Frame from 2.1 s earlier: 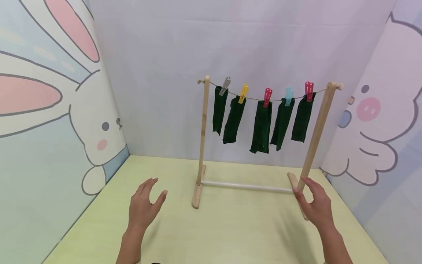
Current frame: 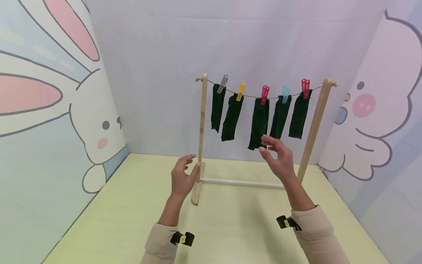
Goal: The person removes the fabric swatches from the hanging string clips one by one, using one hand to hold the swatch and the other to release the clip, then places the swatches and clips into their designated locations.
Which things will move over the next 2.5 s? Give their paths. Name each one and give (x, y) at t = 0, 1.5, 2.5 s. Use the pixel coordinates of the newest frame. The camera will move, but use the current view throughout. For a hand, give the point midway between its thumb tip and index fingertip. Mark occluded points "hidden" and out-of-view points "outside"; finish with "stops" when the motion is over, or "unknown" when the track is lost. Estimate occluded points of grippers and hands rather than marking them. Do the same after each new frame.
left hand: (196, 161) (212, 137) (216, 124)
right hand: (264, 144) (249, 112) (241, 84)

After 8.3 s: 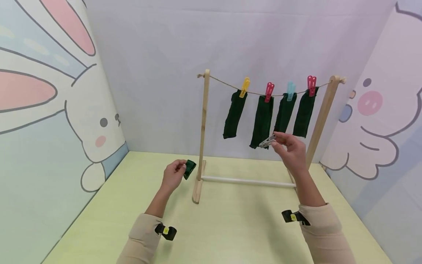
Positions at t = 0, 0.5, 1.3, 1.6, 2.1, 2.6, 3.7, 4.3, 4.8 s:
narrow dark green fabric swatch: (189, 168) (192, 168) (190, 170) (190, 175) (188, 182) (188, 187) (187, 190) stops
gray clothespin: (267, 142) (280, 154) (290, 173) (294, 179) (295, 185) (296, 191) (294, 204) stops
left hand: (185, 166) (187, 166) (185, 172) (184, 176) (183, 187) (184, 192) (179, 202) (179, 204) (181, 198)
right hand: (275, 138) (289, 152) (297, 173) (301, 178) (303, 187) (304, 196) (303, 209) (303, 213) (300, 208)

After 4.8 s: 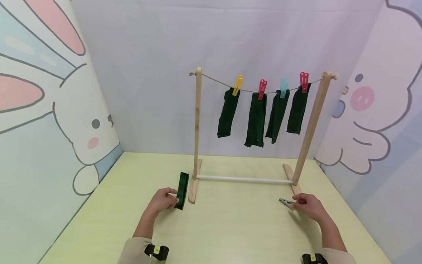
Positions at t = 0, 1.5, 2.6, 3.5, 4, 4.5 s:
left hand: (176, 199) (196, 170) (209, 149) (214, 137) (218, 129) unknown
right hand: (296, 205) (285, 163) (277, 130) (257, 108) (252, 92) unknown

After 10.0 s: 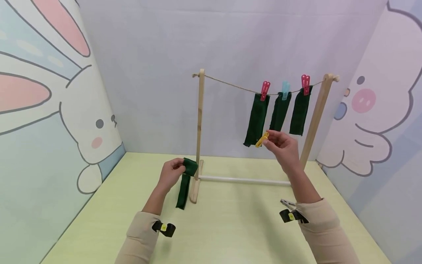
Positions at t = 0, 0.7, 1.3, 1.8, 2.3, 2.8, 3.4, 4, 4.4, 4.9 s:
dark green fabric swatch: (189, 166) (182, 169) (179, 167) (178, 172) (172, 182) (171, 185) (168, 188) stops
yellow clothespin: (262, 139) (272, 154) (276, 167) (281, 178) (284, 186) (282, 191) (286, 202) (291, 214) stops
left hand: (184, 166) (176, 169) (172, 167) (171, 171) (165, 184) (162, 192) (158, 199) (156, 201) (155, 202) (152, 203)
right hand: (268, 137) (278, 152) (283, 165) (285, 177) (288, 184) (289, 194) (295, 205) (302, 220) (302, 224) (307, 212)

